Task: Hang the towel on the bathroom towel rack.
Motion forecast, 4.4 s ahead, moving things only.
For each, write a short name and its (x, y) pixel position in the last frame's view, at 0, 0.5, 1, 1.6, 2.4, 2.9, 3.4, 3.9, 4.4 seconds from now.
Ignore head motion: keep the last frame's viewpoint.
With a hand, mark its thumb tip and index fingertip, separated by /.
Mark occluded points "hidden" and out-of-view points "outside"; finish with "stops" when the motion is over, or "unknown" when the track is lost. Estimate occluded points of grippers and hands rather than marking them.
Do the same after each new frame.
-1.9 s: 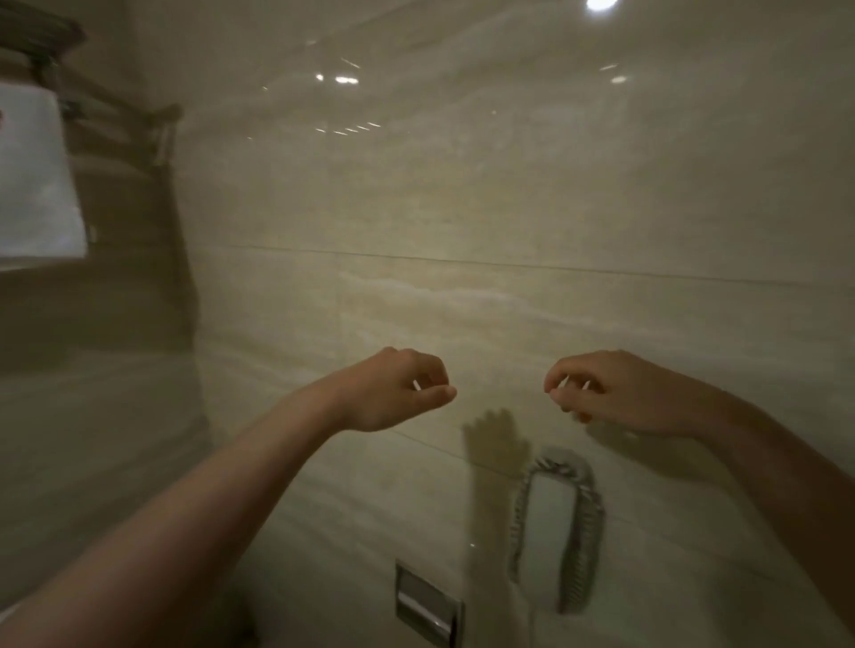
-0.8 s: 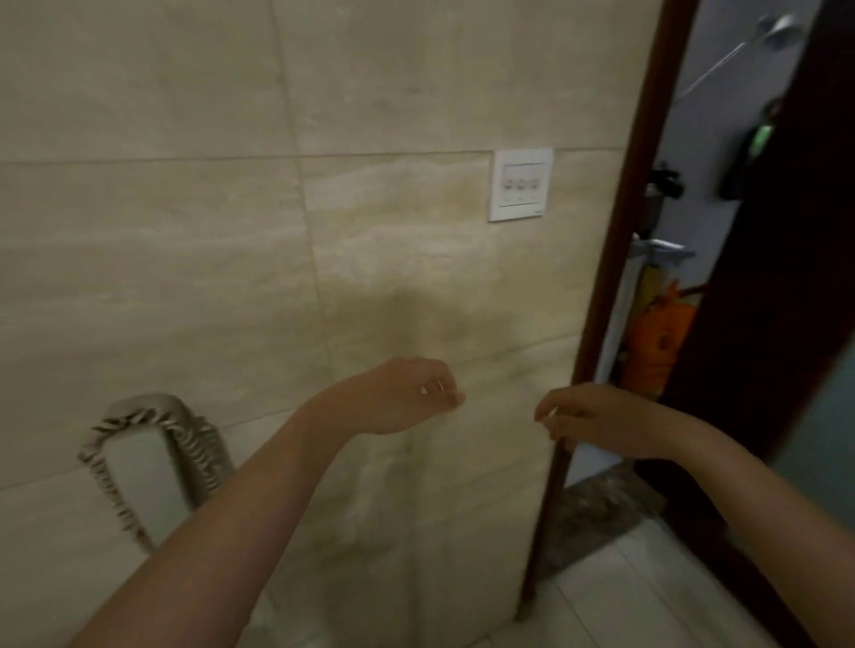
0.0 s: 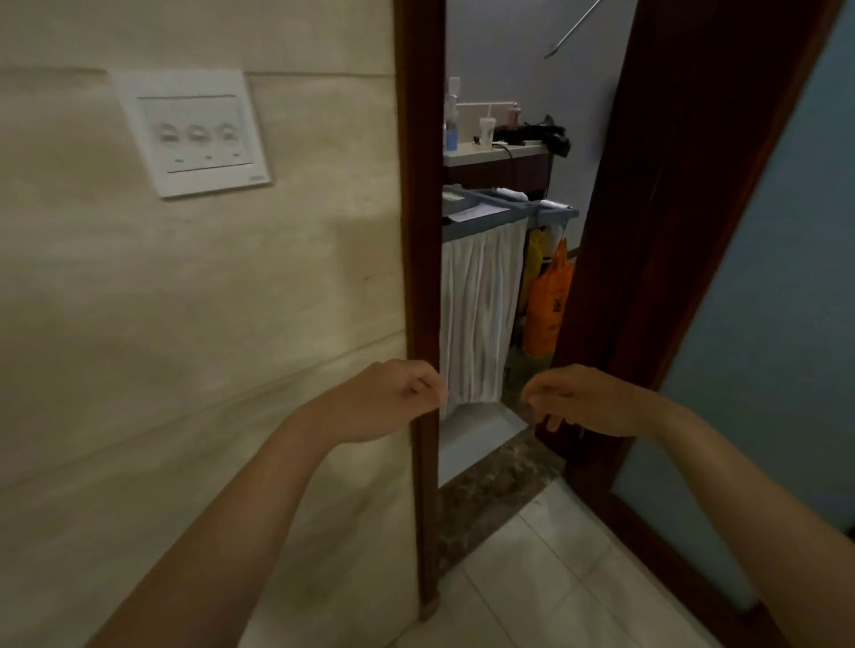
white quilted towel: hidden (349, 210) (349, 210) (349, 210) (349, 210) (349, 210) (303, 187) stops
left hand: (449, 387)/(455, 392) (543, 321)/(552, 325) (519, 260)/(524, 265) (438, 230)/(440, 232) (356, 199)/(350, 202) (313, 210)/(302, 212) (312, 207)/(299, 209) (301, 202)/(295, 209) (301, 202)/(300, 212)
right hand: (526, 396)/(516, 404) (593, 327)/(582, 333) (557, 266)/(552, 273) (471, 224)/(467, 228) (387, 200)/(384, 204) (328, 201)/(325, 200) (318, 214)/(314, 217) (309, 199)/(301, 197) (312, 208)/(309, 216)

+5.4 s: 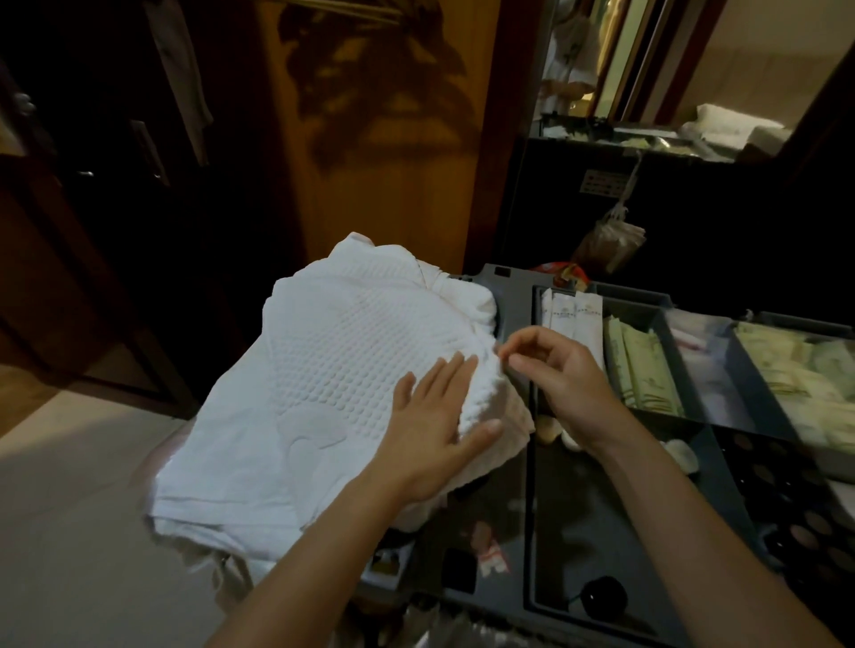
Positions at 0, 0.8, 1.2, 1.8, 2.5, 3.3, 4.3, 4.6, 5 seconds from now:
white quilted towel: (374, 361) (377, 339) (342, 297) (266, 253) (227, 192) (374, 331) (371, 342) (375, 342) (375, 335)
left hand: (491, 419)/(475, 352) (401, 290)/(415, 326) (336, 197)/(358, 223) (171, 57)/(209, 75) outside (464, 324)/(464, 333) (499, 290)/(506, 294) (514, 363)/(510, 347) (492, 369)/(474, 350)
right hand: (504, 361)/(496, 357) (426, 341)/(411, 320) (423, 242)/(404, 252) (384, 224)/(382, 237) (317, 179)/(297, 222) (457, 271)/(436, 282) (441, 279)/(439, 283) (466, 294)/(443, 270) (454, 313)/(441, 303)

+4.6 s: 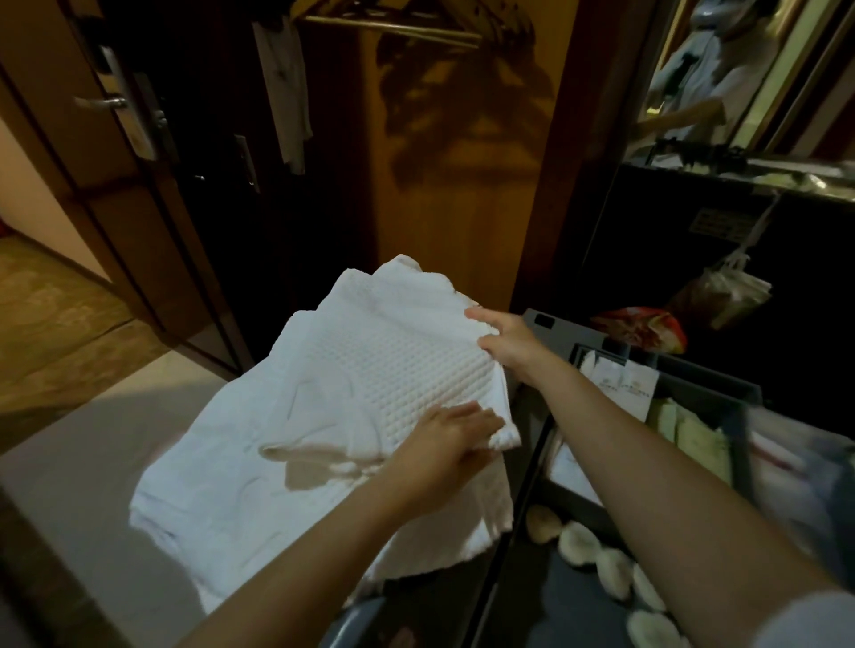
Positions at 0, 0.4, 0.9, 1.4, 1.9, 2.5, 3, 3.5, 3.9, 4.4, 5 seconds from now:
white quilted towel: (387, 374) (393, 369) (385, 371) (383, 384) (376, 399) (383, 408) (380, 327) (274, 201) (297, 203) (266, 216) outside
left hand: (496, 446)/(504, 421) (467, 447)/(462, 415) (420, 454)/(380, 468) (421, 439)/(425, 452) (332, 332)/(315, 346) (365, 305)/(358, 318) (349, 207)/(352, 232) (320, 176)/(322, 188) (276, 170)/(290, 174) (136, 187)/(164, 191) unknown
right hand: (483, 344)/(465, 313) (467, 362)/(459, 347) (481, 326)/(483, 292) (475, 342)/(477, 322) (410, 384)/(428, 355) (419, 401)/(434, 366) (438, 310)/(444, 284) (356, 240)/(302, 305) (397, 212)/(363, 223) (387, 184)/(381, 188) (192, 277)/(163, 279)

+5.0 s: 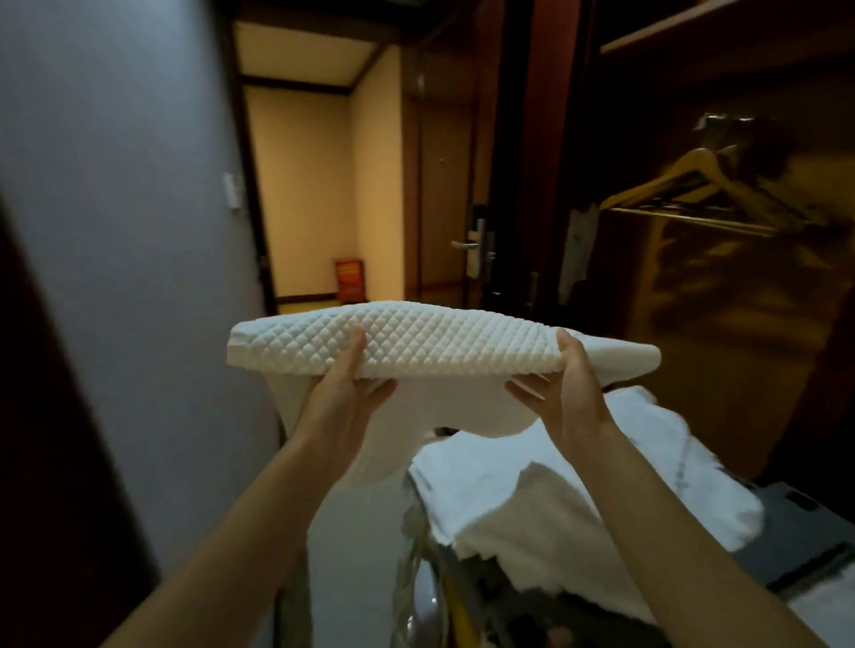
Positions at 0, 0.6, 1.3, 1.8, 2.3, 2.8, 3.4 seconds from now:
white quilted towel: (434, 361) outside outside outside outside outside outside
left hand: (362, 327)/(373, 323) outside unknown
right hand: (554, 332)/(535, 332) (116, 407)/(98, 420) outside outside outside outside outside

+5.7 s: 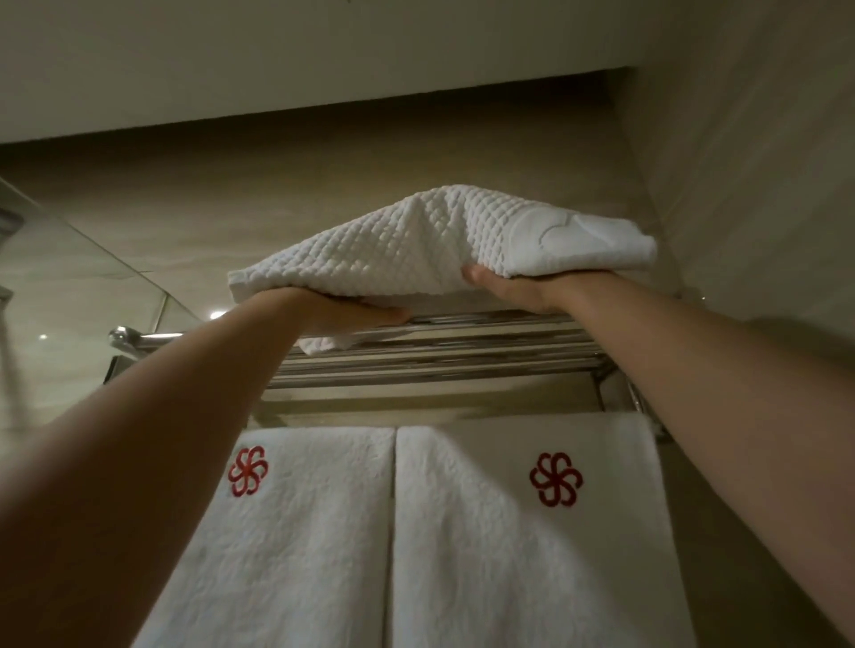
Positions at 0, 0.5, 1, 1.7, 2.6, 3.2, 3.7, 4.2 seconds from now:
white quilted towel: (441, 247) (424, 272) (416, 306) (395, 308) (408, 313) (403, 315) (407, 310) (402, 315)
right hand: (463, 271)/(495, 220) (448, 295)/(482, 275) (438, 294)/(468, 303) (492, 286)/(497, 333) (479, 378)/(478, 345) (456, 363)/(467, 353) (454, 344)/(474, 333) (423, 394)/(418, 349)

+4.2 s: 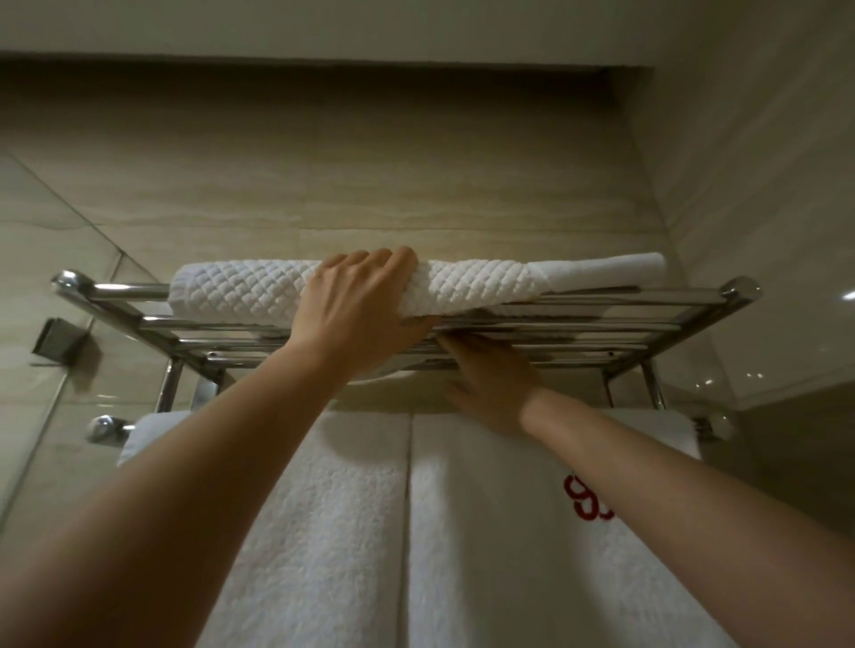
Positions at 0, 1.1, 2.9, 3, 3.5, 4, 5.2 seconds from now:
white quilted towel: (425, 287) (411, 285) (419, 286) (421, 284) (398, 271) (340, 223) (340, 223)
left hand: (440, 316)/(414, 258) (308, 308)/(288, 261) (306, 308)/(283, 261) (308, 310)/(284, 266) (316, 324)/(291, 245) (276, 619)/(295, 527) unknown
right hand: (438, 379)/(431, 331) (313, 328)/(333, 312) (258, 384)/(274, 329) (269, 384)/(269, 344) (419, 370)/(398, 352) (515, 487)/(537, 506) unknown

